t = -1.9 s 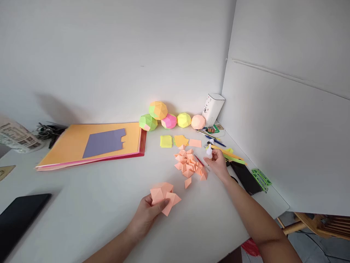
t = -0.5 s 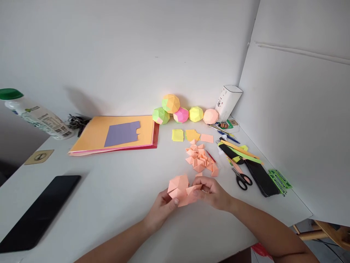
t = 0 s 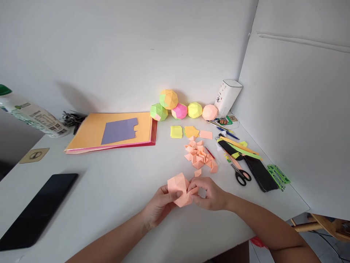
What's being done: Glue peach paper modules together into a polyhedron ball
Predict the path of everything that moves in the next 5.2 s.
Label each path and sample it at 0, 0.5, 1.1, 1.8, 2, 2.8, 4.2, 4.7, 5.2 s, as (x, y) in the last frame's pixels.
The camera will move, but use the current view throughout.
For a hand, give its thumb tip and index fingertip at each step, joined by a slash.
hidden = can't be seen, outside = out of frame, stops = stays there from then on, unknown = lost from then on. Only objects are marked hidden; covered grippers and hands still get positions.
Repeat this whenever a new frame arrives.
right hand: (193, 197)/(190, 197) (191, 192)/(196, 198) (191, 189)/(198, 196) (191, 188)/(195, 194) (190, 191)/(195, 195) (189, 191)/(191, 194) (189, 193)/(196, 195) (190, 199)/(193, 196) (189, 199)/(196, 198)

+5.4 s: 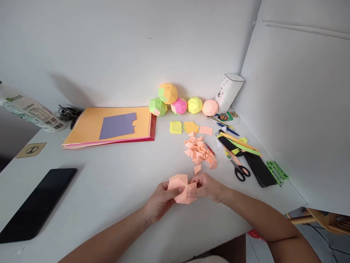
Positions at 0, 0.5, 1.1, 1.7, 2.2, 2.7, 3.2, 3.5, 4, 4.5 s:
left hand: (184, 187)/(187, 189) (184, 188)/(188, 187) (184, 188)/(189, 187) (185, 189)/(190, 187) (182, 187)/(189, 183) (187, 192)/(192, 188) (188, 195)/(191, 186) (187, 194)/(190, 187) (184, 189)/(191, 181) (187, 193)/(192, 185)
right hand: (188, 195)/(197, 193) (188, 195)/(194, 193) (188, 190)/(193, 192) (187, 190)/(193, 193) (188, 182)/(189, 187) (187, 184)/(190, 189) (186, 185)/(189, 189) (186, 186)/(190, 190) (190, 180)/(192, 186) (187, 184)/(190, 188)

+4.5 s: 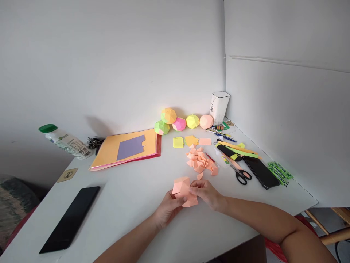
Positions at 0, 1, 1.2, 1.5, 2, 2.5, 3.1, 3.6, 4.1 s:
partly built peach paper ball: (184, 191) (186, 197) (186, 197) (193, 172) (197, 171) (193, 182) (182, 187) (182, 184) (183, 183)
left hand: (188, 196)/(194, 190) (190, 213)/(192, 208) (189, 215)/(195, 206) (166, 172)/(174, 172) (172, 176)/(176, 178) (180, 186)/(185, 177) (184, 193)/(191, 185) (179, 183)/(188, 182) (179, 186)/(187, 187)
right hand: (189, 189)/(193, 194) (191, 188)/(186, 184) (192, 196)/(189, 194) (202, 175)/(197, 174) (204, 160)/(196, 159) (199, 168)/(192, 171) (193, 167)/(187, 173) (189, 182)/(186, 186) (191, 181)/(187, 187)

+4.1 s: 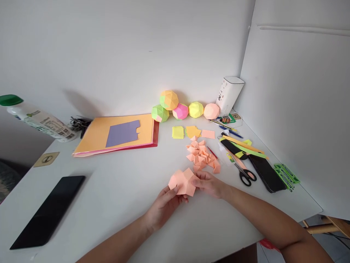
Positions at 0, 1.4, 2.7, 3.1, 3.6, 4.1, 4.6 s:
partly built peach paper ball: (183, 182) (186, 183) (175, 182) (172, 177) (171, 177) (172, 179) (172, 181)
folded peach paper module: (199, 171) (199, 171) (199, 171) (198, 169) (194, 176) (191, 191) (188, 198)
left hand: (179, 184)/(187, 186) (186, 191)/(188, 195) (180, 187)/(176, 199) (176, 181)/(174, 191) (175, 179)/(175, 188) (173, 181)/(172, 188) (170, 185)/(172, 193)
right hand: (193, 182)/(188, 187) (195, 180)/(189, 183) (208, 161)/(208, 164) (198, 168)/(202, 172) (196, 179)/(199, 182) (195, 196)/(200, 197) (195, 200)/(197, 197)

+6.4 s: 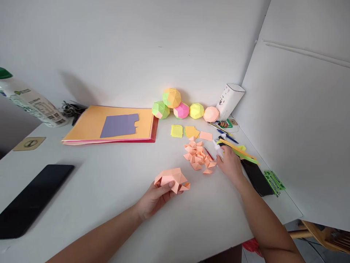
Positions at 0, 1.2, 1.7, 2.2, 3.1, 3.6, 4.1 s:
small white glue bottle: (219, 151) (201, 179) (201, 180) (202, 179) (202, 179) (212, 169) hidden
left hand: (175, 181)/(177, 184) (174, 179)/(180, 172) (174, 178)/(180, 173) (174, 179)/(179, 173) (174, 178)/(180, 173) (173, 178)/(175, 180) (173, 177)/(172, 186)
right hand: (219, 156)/(220, 149) (203, 181)/(206, 175) (201, 182)/(205, 178) (203, 181)/(206, 175) (202, 182)/(206, 175) (214, 166)/(218, 161) unknown

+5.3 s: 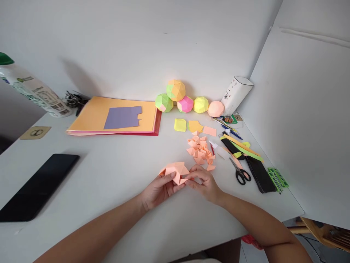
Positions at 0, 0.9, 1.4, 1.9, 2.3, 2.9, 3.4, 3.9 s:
partly built peach paper ball: (174, 172) (175, 173) (175, 173) (174, 170) (178, 172) (190, 203) (183, 215) (190, 194)
folded peach paper module: (183, 181) (184, 183) (184, 182) (184, 188) (187, 181) (196, 192) (192, 197) (194, 179)
left hand: (178, 172)/(182, 172) (177, 173)/(179, 181) (177, 173)/(174, 184) (178, 174)/(181, 177) (179, 182)/(191, 172) (181, 181)/(187, 177) (184, 200)/(182, 201) (182, 190)/(180, 194)
right hand: (187, 182)/(185, 181) (187, 182)/(185, 184) (188, 182)/(186, 183) (186, 188)/(185, 188) (190, 180)/(189, 182) (195, 190)/(196, 190) (190, 196)/(190, 196) (195, 175)/(197, 180)

